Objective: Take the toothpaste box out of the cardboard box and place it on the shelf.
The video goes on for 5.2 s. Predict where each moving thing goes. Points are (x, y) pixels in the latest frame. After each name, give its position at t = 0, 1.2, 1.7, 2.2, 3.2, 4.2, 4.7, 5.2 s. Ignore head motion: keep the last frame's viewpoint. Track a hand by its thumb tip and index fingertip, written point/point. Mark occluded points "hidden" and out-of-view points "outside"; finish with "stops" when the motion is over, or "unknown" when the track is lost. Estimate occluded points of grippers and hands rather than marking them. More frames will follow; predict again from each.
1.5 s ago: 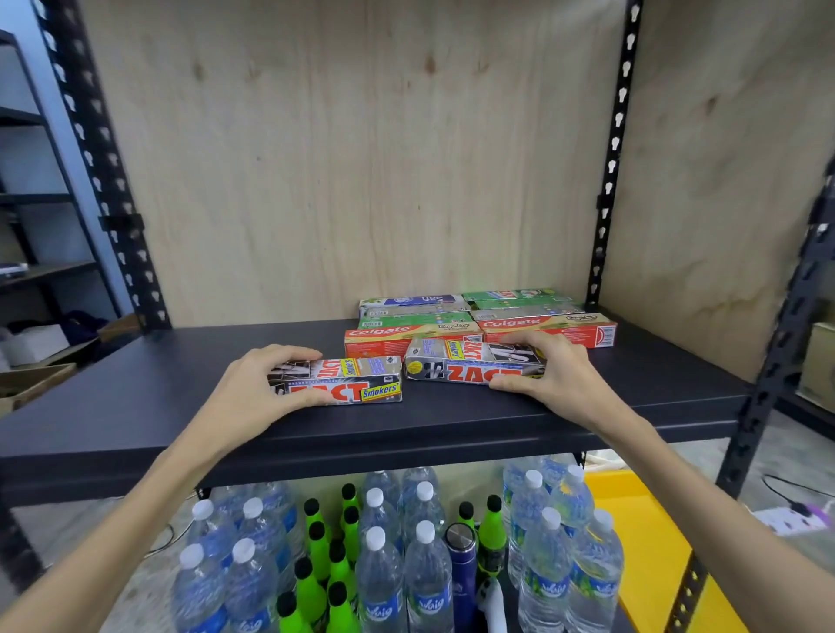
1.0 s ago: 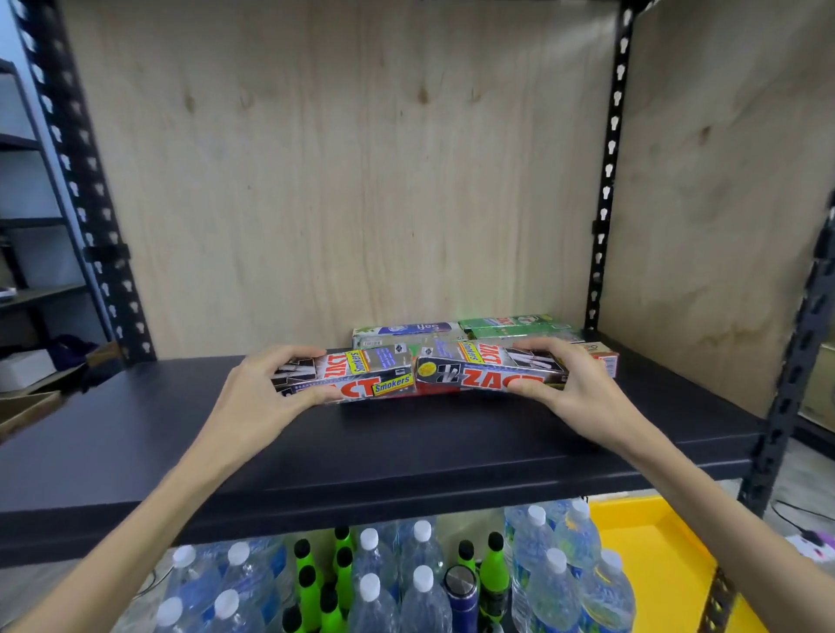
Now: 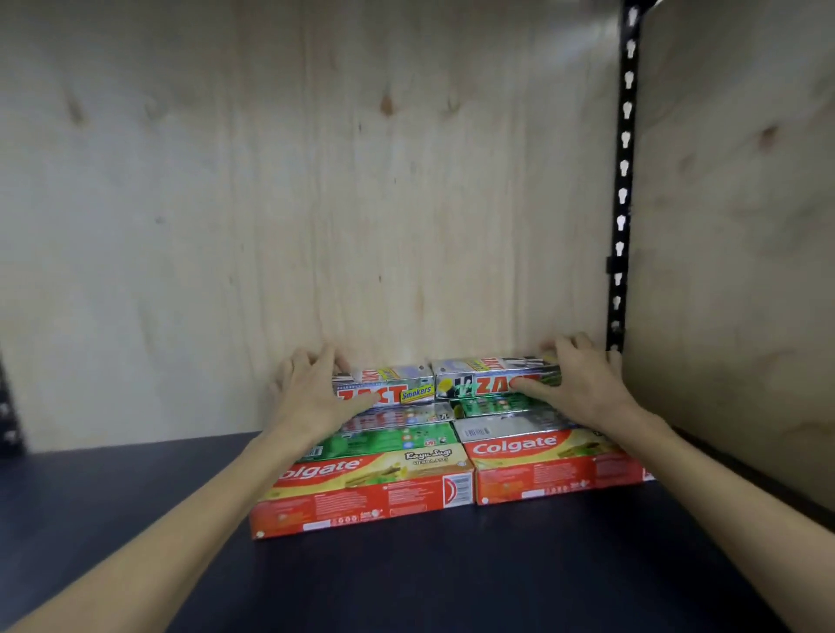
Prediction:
green Zact Whitening toothpaste box: hidden hidden outside outside outside hidden (352, 583) (381, 532)
blue Safi toothpaste box: hidden hidden outside outside outside hidden (589, 563) (561, 504)
left hand: (378, 397)/(346, 375) outside unknown
right hand: (511, 381)/(542, 351) outside outside outside outside outside (626, 532)/(592, 495) (598, 490)/(565, 449)

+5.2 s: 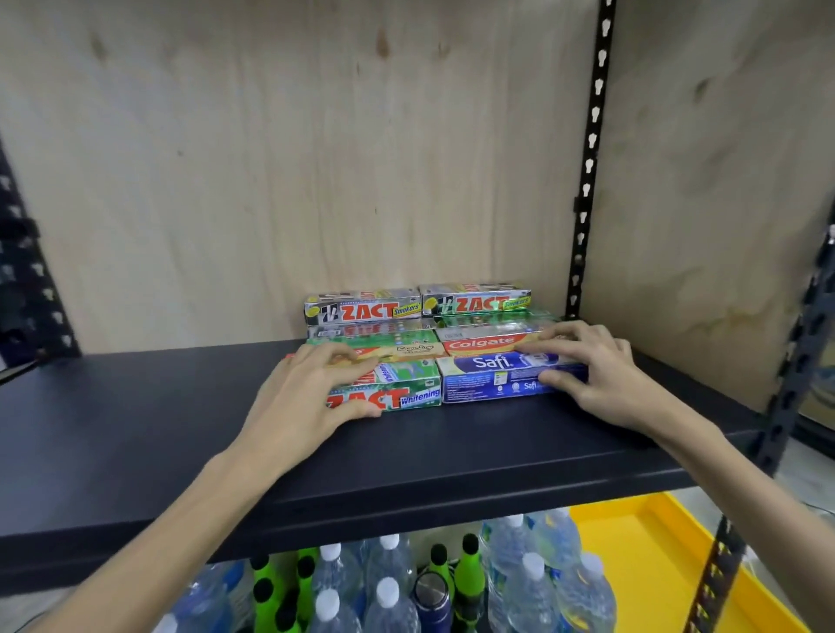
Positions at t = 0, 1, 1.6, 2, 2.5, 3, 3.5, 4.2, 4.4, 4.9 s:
blue Safi toothpaste box: (509, 375) (526, 370) stops
left hand: (382, 404)/(376, 353) outside/(357, 632) outside outside outside outside outside outside outside outside
right hand: (540, 371)/(518, 342) outside/(486, 556) outside outside outside outside outside outside outside outside

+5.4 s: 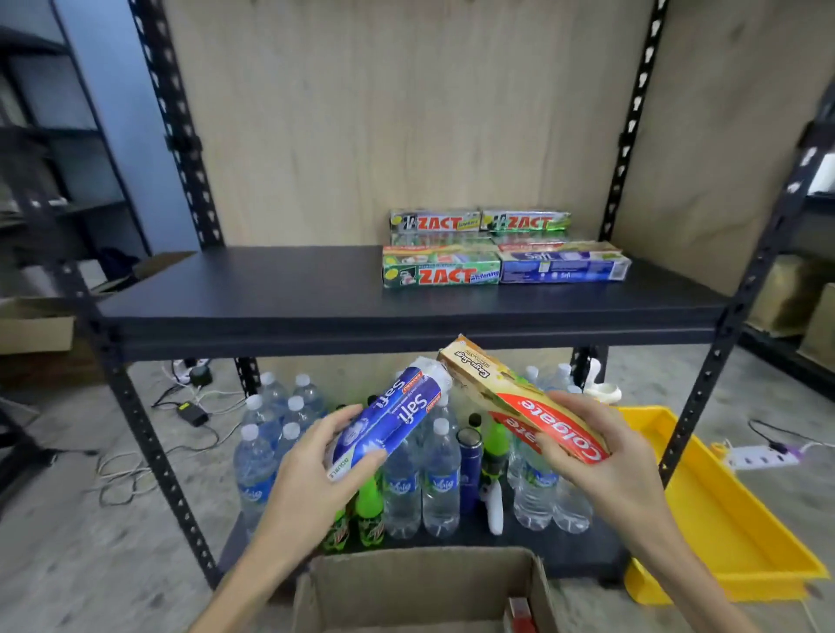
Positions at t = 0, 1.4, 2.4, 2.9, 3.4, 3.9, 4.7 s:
blue Safi toothpaste box: (390, 419) (443, 279) (433, 283) stops
Colgate Kayu Sugi toothpaste box: (524, 402) (570, 278) stops
red and cream Colgate toothpaste box: (519, 616) (519, 616) (519, 616) (526, 631) outside outside outside
left hand: (381, 457)/(364, 411) (433, 288)/(424, 257) (446, 553)/(441, 534) outside outside outside outside
right hand: (540, 449)/(551, 396) (590, 280)/(589, 244) (544, 568)/(545, 543) outside outside outside outside

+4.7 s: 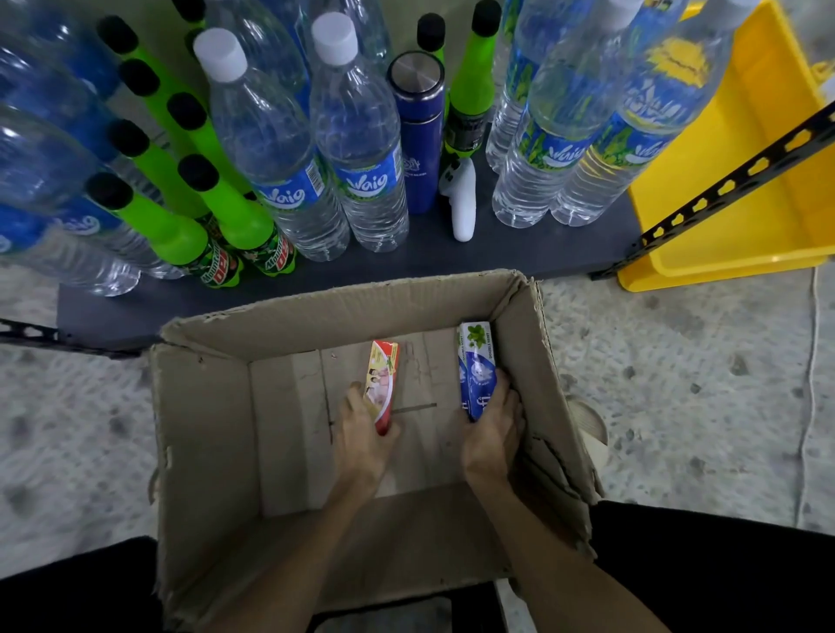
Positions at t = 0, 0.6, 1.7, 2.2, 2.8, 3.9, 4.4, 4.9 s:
red and cream Colgate toothpaste box: (380, 389) (355, 385) hidden hidden hidden hidden hidden hidden
blue Safi toothpaste box: (478, 375) (452, 363) hidden hidden hidden hidden hidden hidden
left hand: (399, 423)/(363, 388) (353, 431)/(331, 388) unknown
right hand: (459, 418)/(501, 378) (455, 421)/(487, 358) unknown

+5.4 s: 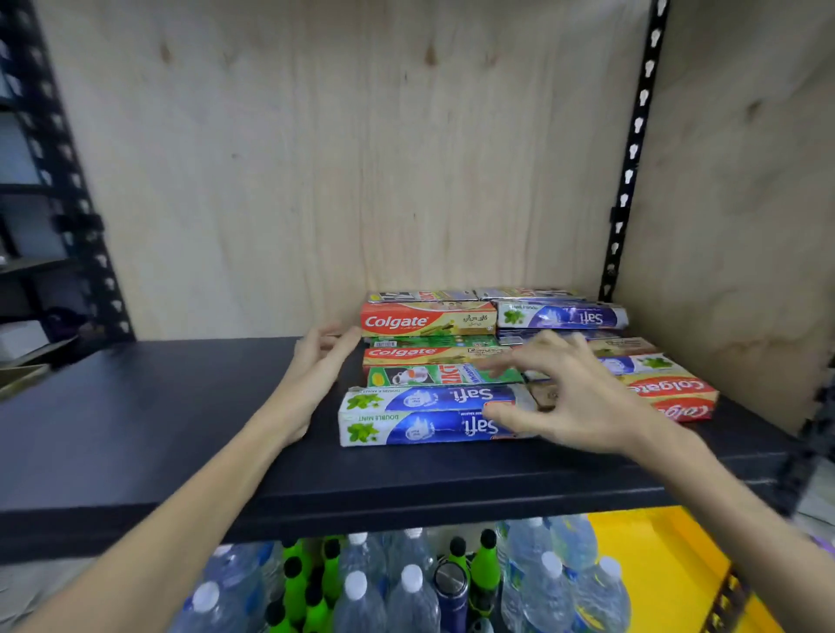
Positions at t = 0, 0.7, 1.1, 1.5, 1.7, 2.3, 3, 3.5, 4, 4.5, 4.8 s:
blue Safi toothpaste box: (440, 414) (295, 428) (207, 391) (191, 370) (205, 349) (204, 335) stops
blue Safi toothpaste box: (561, 316) (561, 316) (561, 316) (561, 316) (561, 316) (561, 316) (561, 316) (561, 316) (551, 321) (557, 304) (455, 348)
left hand: (361, 327)/(351, 320) (215, 442)/(218, 402) (147, 397)/(175, 386) (135, 392)/(144, 364) (140, 362)/(139, 342) (147, 347)/(137, 326) (204, 360)/(184, 318) (459, 315)/(445, 286) (525, 319)/(511, 291) (509, 312)/(501, 296) (394, 350)/(388, 335)
right hand: (490, 405)/(482, 366) (311, 459)/(325, 394) (201, 363)/(211, 388) (224, 362)/(242, 315) (233, 346)/(248, 312) (225, 338)/(240, 308) (240, 349)/(275, 299) (541, 323)/(564, 288) (586, 324)/(612, 296) (610, 310)/(633, 283) (501, 361)/(538, 331)

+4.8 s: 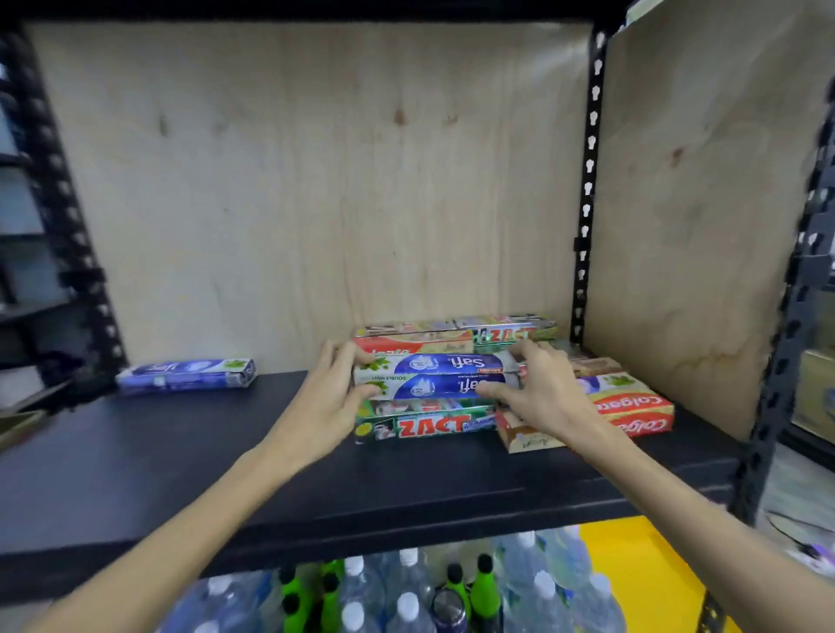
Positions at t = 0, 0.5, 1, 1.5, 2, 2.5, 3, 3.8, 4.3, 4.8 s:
blue Safi toothpaste box: (436, 376) (242, 446) (205, 443) (168, 438) (175, 401) (178, 388) stops
left hand: (375, 383)/(369, 368) (155, 468)/(160, 438) (161, 445)/(173, 436) (121, 483)/(131, 428) (118, 422)/(112, 386) (140, 408)/(122, 379) (146, 404)/(121, 370) (146, 396)/(117, 370) (151, 401)/(114, 369) (329, 392)/(310, 362)
right hand: (475, 387)/(510, 357) (267, 457)/(304, 411) (222, 440)/(261, 452) (233, 432)/(247, 382) (190, 415)/(225, 367) (188, 402)/(232, 371) (192, 397)/(230, 374) (200, 382)/(237, 376) (201, 404)/(260, 360) (367, 387)/(401, 340)

